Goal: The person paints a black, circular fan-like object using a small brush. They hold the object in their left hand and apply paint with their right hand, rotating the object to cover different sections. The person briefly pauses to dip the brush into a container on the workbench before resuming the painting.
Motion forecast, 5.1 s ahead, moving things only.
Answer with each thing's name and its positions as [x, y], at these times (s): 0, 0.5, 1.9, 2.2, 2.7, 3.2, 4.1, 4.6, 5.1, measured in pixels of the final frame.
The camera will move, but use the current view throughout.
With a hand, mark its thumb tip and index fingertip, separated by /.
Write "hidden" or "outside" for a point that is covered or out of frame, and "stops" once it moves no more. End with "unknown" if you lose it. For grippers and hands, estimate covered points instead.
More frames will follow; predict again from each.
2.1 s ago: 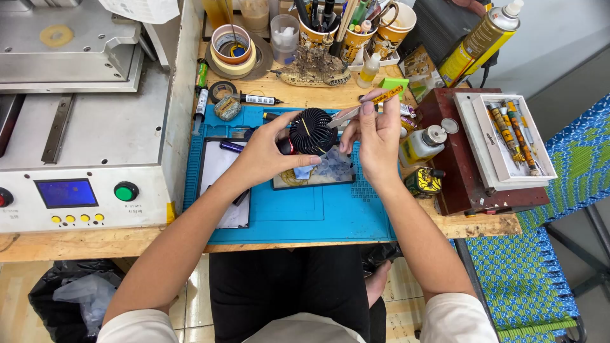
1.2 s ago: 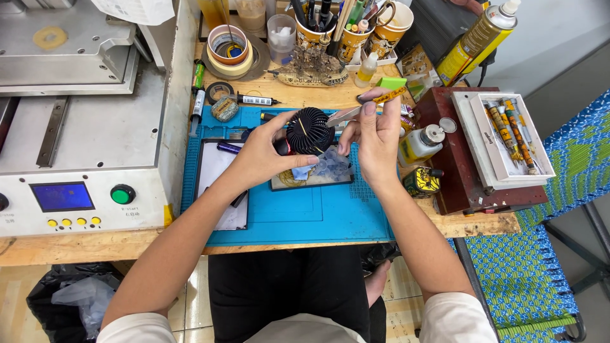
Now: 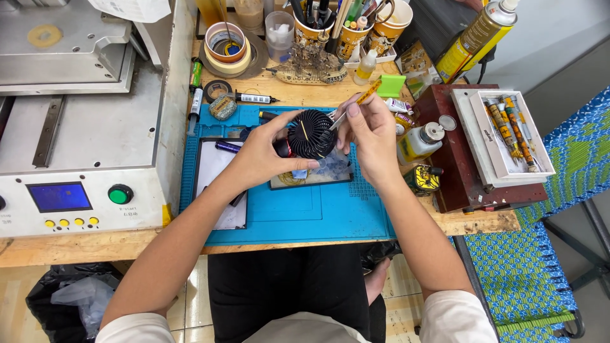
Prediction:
small yellow-handled brush: [356, 106] [355, 106] [356, 105] [359, 106] [357, 107] [374, 107] [364, 109] stops
right hand: [353, 102]/[346, 106] [353, 103]/[346, 108] [356, 101]/[348, 108] [358, 103]/[350, 107] [357, 105]/[345, 116] [381, 102]/[370, 104] [363, 105]/[353, 113] [359, 103]/[348, 114] [361, 101]/[354, 112]

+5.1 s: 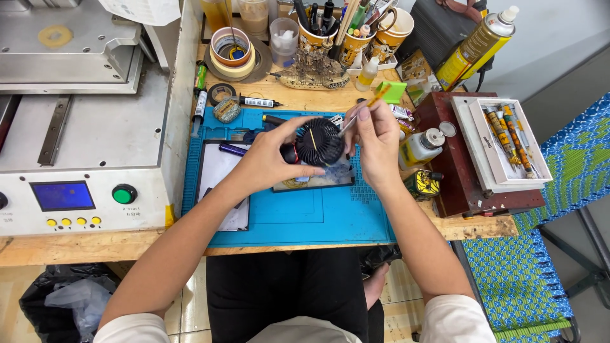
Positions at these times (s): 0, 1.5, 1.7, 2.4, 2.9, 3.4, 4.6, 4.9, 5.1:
black and red handheld fan: [316, 144] [316, 147] [313, 141] [313, 137] [308, 130] [320, 139] [290, 132] stops
small yellow-handled brush: [364, 110] [366, 110] [352, 115] [360, 111] [359, 109] [372, 105] [322, 150] [322, 154] [318, 156]
left hand: [324, 174]/[321, 113] [324, 176]/[323, 115] [306, 166]/[307, 111] [314, 164]/[308, 111] [319, 152]/[298, 105] [314, 167]/[310, 110] [291, 106]/[289, 110] [294, 100]/[276, 91] [288, 108]/[273, 98]
right hand: [365, 106]/[357, 116] [368, 106]/[358, 112] [348, 113]/[341, 121] [368, 102]/[354, 111] [358, 108]/[349, 106] [374, 98]/[363, 105] [314, 151]/[306, 147] [310, 151]/[301, 149] [306, 155]/[297, 153]

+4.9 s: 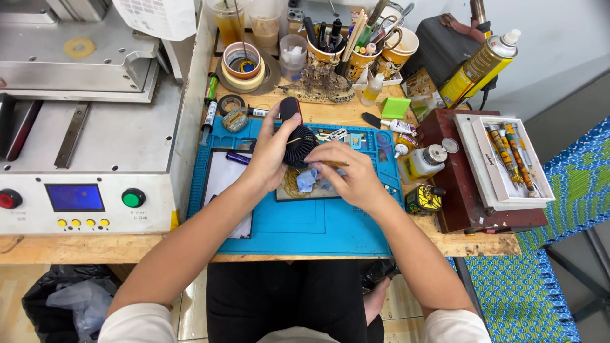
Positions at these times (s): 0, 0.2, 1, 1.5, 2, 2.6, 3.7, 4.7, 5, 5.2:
small yellow-handled brush: [326, 163] [322, 165] [327, 161] [328, 160] [329, 158] [328, 158] [327, 156] [329, 154] [331, 150] [332, 148]
left hand: [301, 110]/[284, 100] [295, 117]/[281, 107] [280, 112]/[270, 107] [288, 113]/[279, 107] [291, 117]/[282, 111] [286, 118]/[278, 117] [291, 121]/[281, 115] [297, 125]/[289, 121] stops
right hand: [314, 159]/[306, 157] [310, 164]/[302, 161] [320, 156]/[310, 156] [316, 157]/[307, 155] [319, 155]/[308, 156] [322, 154]/[310, 154] [318, 153]/[308, 155] [320, 151]/[310, 154] [326, 150]/[317, 152] [326, 149]/[316, 152]

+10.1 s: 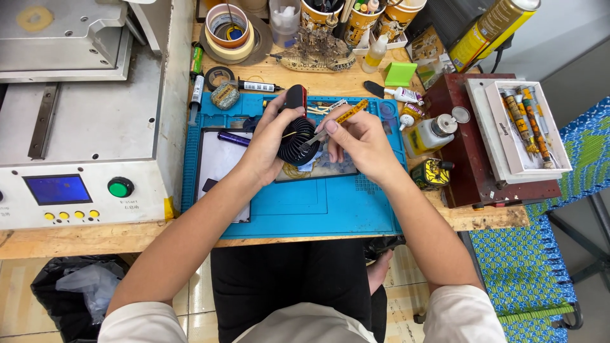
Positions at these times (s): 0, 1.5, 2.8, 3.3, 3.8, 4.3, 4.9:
small yellow-handled brush: [336, 122] [335, 127] [334, 136] [353, 117] [339, 118] [337, 122] [338, 131]
right hand: [330, 121]/[320, 126] [325, 133]/[316, 138] [320, 134]/[310, 135] [349, 113]/[336, 118] [335, 116]/[323, 124] [334, 118]/[327, 114] [325, 133]/[313, 136]

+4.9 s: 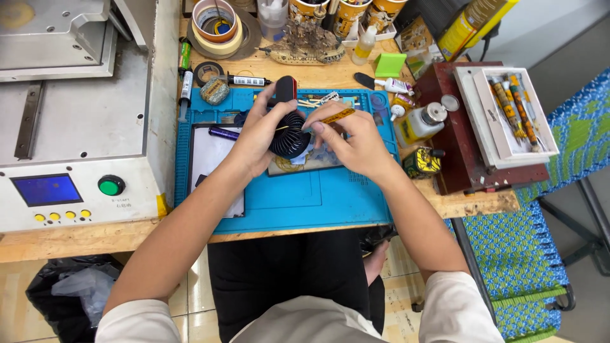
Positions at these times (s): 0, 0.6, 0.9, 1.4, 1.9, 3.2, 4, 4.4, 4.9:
black and red handheld fan: [289, 128] [312, 211] [306, 224] [311, 220] [305, 210] [294, 202] [297, 198] [291, 201] [297, 206]
small yellow-handled brush: [329, 120] [330, 255] [323, 271] [315, 262] [316, 256] [319, 257] [313, 246] [327, 269] [316, 251]
left hand: [295, 100]/[283, 85] [323, 200]/[316, 168] [313, 210]/[300, 168] [325, 220]/[321, 179] [322, 210]/[314, 168] [306, 198]/[295, 161] [309, 196]/[299, 158] [302, 195]/[292, 158] [312, 204]/[303, 164]
right hand: [316, 122]/[305, 126] [317, 247]/[311, 245] [311, 260]/[304, 257] [311, 255]/[305, 254] [308, 250]/[303, 247] [308, 249]/[301, 245] [308, 239]/[300, 238] [318, 258]/[311, 254] [310, 241]/[302, 240]

